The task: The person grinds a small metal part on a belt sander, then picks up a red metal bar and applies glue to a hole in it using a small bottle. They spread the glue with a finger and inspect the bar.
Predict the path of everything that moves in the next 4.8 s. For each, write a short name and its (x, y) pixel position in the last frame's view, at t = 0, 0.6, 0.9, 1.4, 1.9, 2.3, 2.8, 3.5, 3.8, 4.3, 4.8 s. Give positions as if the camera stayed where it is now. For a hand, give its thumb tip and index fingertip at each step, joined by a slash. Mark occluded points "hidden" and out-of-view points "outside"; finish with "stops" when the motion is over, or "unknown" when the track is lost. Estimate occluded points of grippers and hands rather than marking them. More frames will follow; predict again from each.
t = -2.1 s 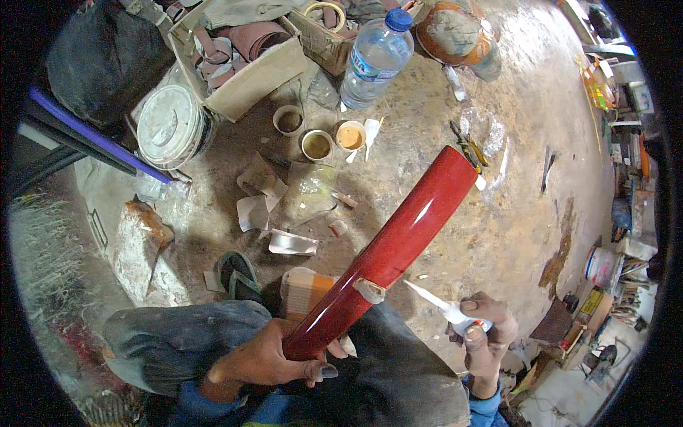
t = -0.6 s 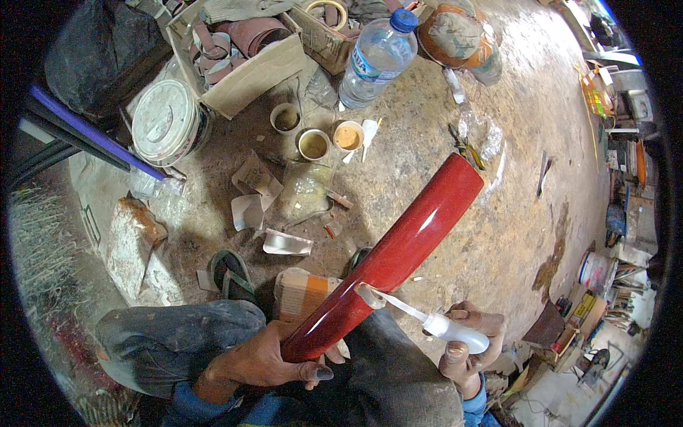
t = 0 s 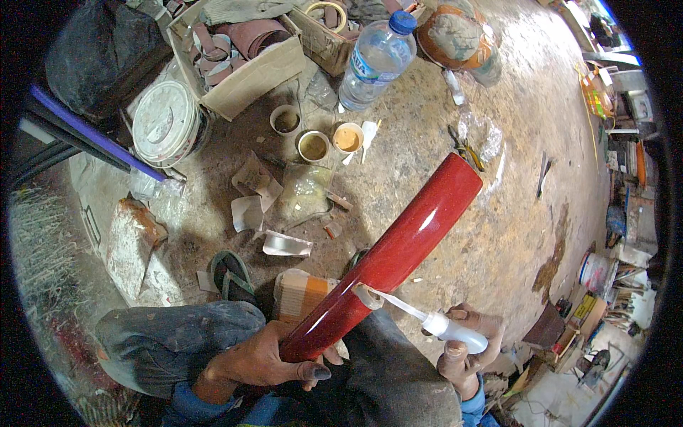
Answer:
glossy red bar with small loop fitting: (384, 264) (382, 261) (383, 260) (373, 254) (375, 254) (374, 254) (369, 252) (367, 249) (257, 222) (259, 227) (278, 234)
small white glue bottle with long nozzle: (449, 331) (453, 335) (451, 334) (455, 335) (450, 332) (471, 283) (459, 284) (407, 221) (393, 206) hidden hidden
left hand: (327, 376)/(335, 355) (327, 373)/(328, 358) (326, 372)/(333, 357) (320, 367)/(327, 352) (318, 370)/(329, 355) (322, 366)/(329, 350) (324, 353)/(330, 326) (297, 355)/(324, 318) (239, 270)/(258, 263) (234, 258)/(257, 267) (254, 272)/(274, 270)
right hand: (440, 354)/(468, 317) (452, 350)/(455, 325) (449, 346)/(458, 320) (446, 355)/(470, 321) (442, 355)/(469, 317) (470, 300)/(472, 276) (462, 298)/(476, 273) (391, 206)/(404, 202) (399, 213)/(424, 203) (356, 137)/(357, 135) (366, 136)/(365, 132)

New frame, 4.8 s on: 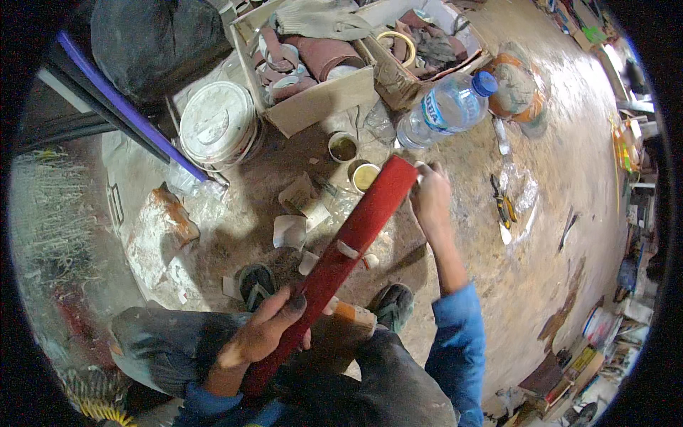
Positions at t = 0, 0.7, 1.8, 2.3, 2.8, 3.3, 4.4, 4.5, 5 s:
glossy red bar with small loop fitting: (333, 267) (396, 266) (401, 271) (403, 270) (406, 266) (404, 267) (434, 290) (434, 292) (421, 277)
left hand: (305, 301)/(321, 299) (319, 332)/(326, 315) (326, 338)/(332, 329) (323, 346)/(334, 334) (322, 348)/(336, 331) (325, 342)/(342, 324) (321, 381)/(332, 343) (319, 384)/(331, 345) (314, 382)/(325, 347)
right hand: (420, 178)/(419, 173) (464, 279)/(468, 277) (419, 314)/(426, 293) (406, 310)/(420, 297) (426, 347)/(390, 292) (497, 307)/(505, 253) (503, 292)/(480, 313) (485, 296)/(470, 298) (454, 349)/(430, 333)

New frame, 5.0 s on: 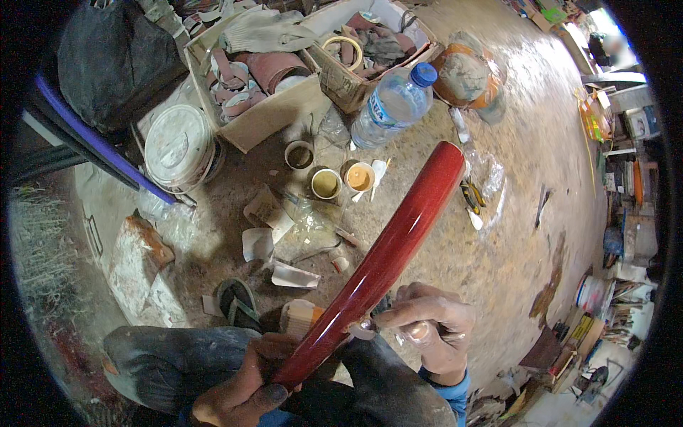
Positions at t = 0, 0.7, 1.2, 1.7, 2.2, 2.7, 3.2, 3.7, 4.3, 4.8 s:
glossy red bar with small loop fitting: (379, 271) (408, 290) (396, 284) (375, 263) (359, 254) (367, 270) (356, 268) (349, 272) (337, 271) (367, 276)
left hand: (288, 383)/(296, 349) (282, 386)/(300, 353) (299, 379)/(307, 341) (309, 371)/(303, 325) (313, 353)/(302, 320) (295, 349)/(313, 327) (292, 344)/(307, 324) (295, 319)/(318, 311) (298, 296)/(315, 287) (304, 319)/(325, 314)
right hand: (411, 338)/(389, 325) (477, 341)/(511, 325) (425, 345)/(465, 310) (364, 310)/(412, 281) (396, 242)/(395, 233) (452, 256)/(451, 244) (337, 328)/(348, 284) (392, 290)/(394, 285) (407, 232)/(415, 223) (434, 229)/(435, 192)

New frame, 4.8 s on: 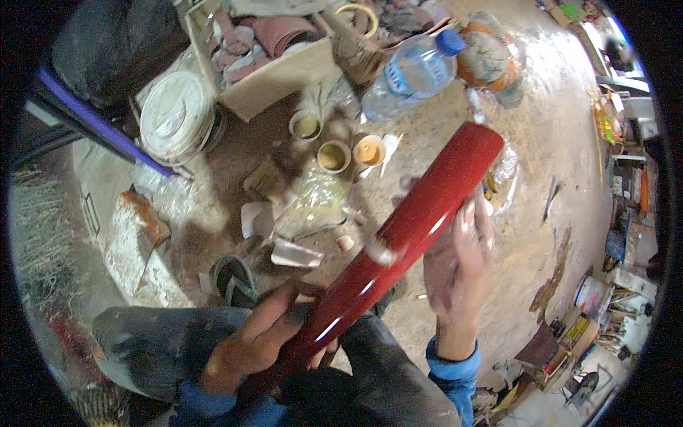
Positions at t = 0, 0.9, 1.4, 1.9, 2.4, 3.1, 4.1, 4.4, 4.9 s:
glossy red bar with small loop fitting: (379, 262) (396, 292) (367, 267) (369, 280) (368, 280) (371, 282) (371, 278) (349, 292) (342, 295)
left hand: (304, 308)/(329, 302) (321, 345)/(343, 321) (309, 311)/(328, 289) (329, 320)/(339, 295) (333, 322)/(335, 300) (332, 325)/(337, 305) (326, 320)/(338, 291) (318, 313)/(339, 301) (322, 303)/(341, 291)
right hand: (460, 212)/(457, 171) (375, 336)/(440, 240) (365, 345)/(373, 321) (385, 304)/(412, 281) (383, 282)/(421, 299) (415, 279)/(431, 283) (418, 270)/(429, 286) (416, 272)/(419, 245) (417, 249)/(438, 235)

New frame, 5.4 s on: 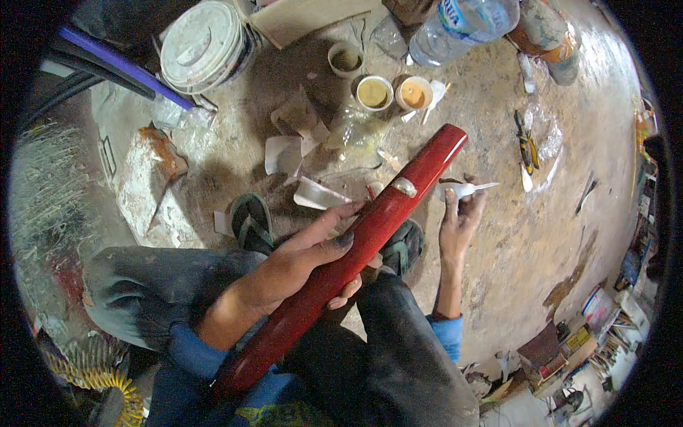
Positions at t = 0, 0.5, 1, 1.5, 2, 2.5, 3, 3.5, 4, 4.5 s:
small white glue bottle with long nozzle: (461, 190) (480, 226) (475, 232) (473, 230) (484, 235) (489, 225) (479, 228) (479, 236) (482, 242) (484, 239)
left hand: (353, 239)/(363, 208) (353, 247)/(366, 204) (355, 247)/(368, 205) (355, 246)/(368, 206) (358, 248)/(365, 208) (356, 246)/(366, 218) (356, 251)/(364, 222) (353, 238)/(371, 234) (358, 248)/(366, 225) (360, 249)/(367, 222)
right hand: (455, 190)/(465, 178) (491, 236)/(483, 217) (491, 227)/(487, 223) (489, 225)/(487, 224) (497, 225)/(493, 226) (498, 251)/(501, 219) (499, 235)/(482, 221) (496, 238)/(483, 229) (498, 248)/(495, 236) (501, 243)/(498, 232)

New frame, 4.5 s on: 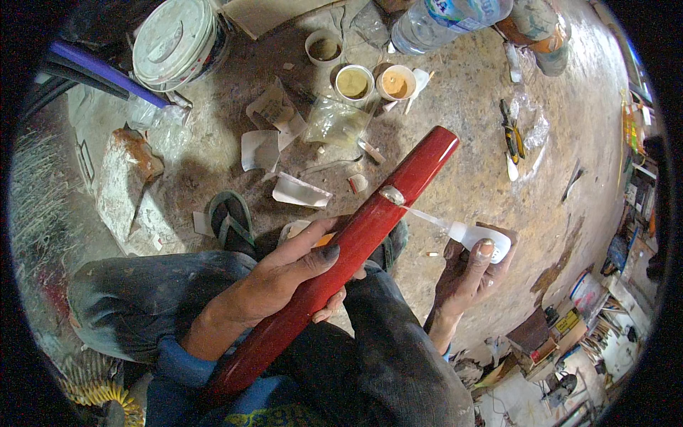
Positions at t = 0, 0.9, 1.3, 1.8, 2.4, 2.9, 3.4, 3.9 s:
glossy red bar with small loop fitting: (338, 258) (338, 259) (335, 258) (287, 231) (276, 225) (307, 240) (314, 242) (324, 249)
small white glue bottle with long nozzle: (476, 239) (448, 173) (435, 173) stops
left hand: (343, 252)/(349, 220) (336, 245)/(357, 235) (334, 250)/(353, 225) (289, 212)/(308, 204) (280, 202)/(303, 212) (320, 229)/(333, 234) (326, 240)/(344, 235) (336, 251)/(345, 240)
right hand: (492, 240)/(488, 227) (439, 168)/(446, 165) (420, 165)/(431, 161) (440, 141)/(449, 126) (404, 81)/(405, 79) (394, 170)/(403, 163) (412, 198)/(398, 159) (397, 234)/(388, 190)

